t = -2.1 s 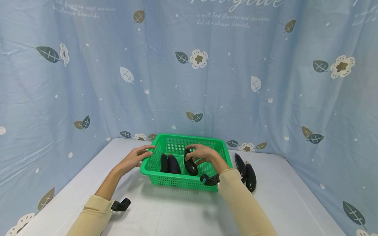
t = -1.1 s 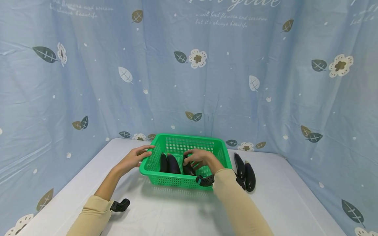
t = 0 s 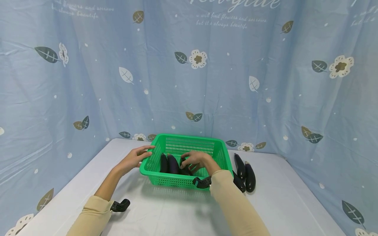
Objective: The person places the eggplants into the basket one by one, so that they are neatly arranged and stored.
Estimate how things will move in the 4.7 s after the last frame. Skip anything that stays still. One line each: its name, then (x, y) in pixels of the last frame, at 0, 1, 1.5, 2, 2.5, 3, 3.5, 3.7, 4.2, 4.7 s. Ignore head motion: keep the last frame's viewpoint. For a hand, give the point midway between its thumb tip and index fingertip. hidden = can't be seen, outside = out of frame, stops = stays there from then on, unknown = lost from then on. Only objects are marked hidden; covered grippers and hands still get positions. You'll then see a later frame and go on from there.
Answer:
right hand: (179, 163) (178, 166) (178, 165) (181, 166) (184, 167) (187, 166) (189, 163) (191, 162) (196, 159) (201, 159)

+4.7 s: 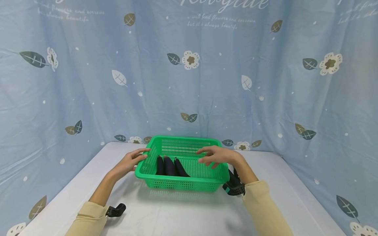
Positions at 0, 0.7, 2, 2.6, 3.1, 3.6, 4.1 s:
right hand: (196, 159) (207, 158) (227, 155) (235, 155) (241, 156) (241, 159) (244, 162)

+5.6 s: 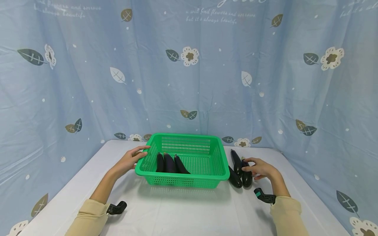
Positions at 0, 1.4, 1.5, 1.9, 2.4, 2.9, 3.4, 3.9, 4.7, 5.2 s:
dark purple eggplant: (247, 174) (247, 174) (246, 174) (247, 174) (248, 174) (249, 174) (250, 173) (250, 170) (249, 166) (249, 166)

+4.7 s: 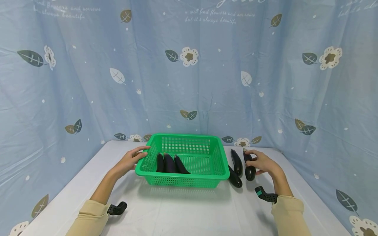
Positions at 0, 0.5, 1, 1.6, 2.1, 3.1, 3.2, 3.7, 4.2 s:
dark purple eggplant: (249, 166) (249, 165) (248, 165) (247, 164) (246, 164) (240, 164) (240, 164) (238, 163) (235, 162)
right hand: (246, 159) (244, 159) (244, 159) (242, 158) (241, 157) (235, 157) (235, 156) (233, 156) (231, 156)

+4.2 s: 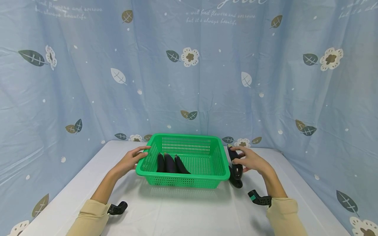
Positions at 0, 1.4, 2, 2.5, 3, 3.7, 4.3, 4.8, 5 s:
dark purple eggplant: (236, 163) (234, 162) (232, 162) (230, 160) (226, 158) (219, 157) (214, 156) (209, 157) (208, 157)
right hand: (231, 156) (229, 154) (228, 153) (226, 152) (222, 150) (214, 149) (209, 149) (204, 150) (202, 151)

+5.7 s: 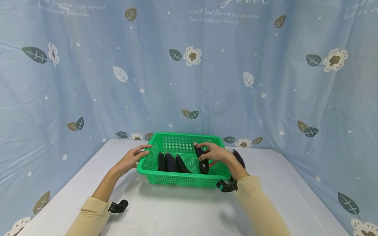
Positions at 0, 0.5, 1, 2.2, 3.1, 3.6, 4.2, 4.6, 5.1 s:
dark purple eggplant: (202, 159) (196, 162) (194, 165) (190, 166) stops
right hand: (196, 153) (190, 157) (187, 160) (184, 162) (184, 165) (183, 167) (186, 168) (188, 168) (192, 165)

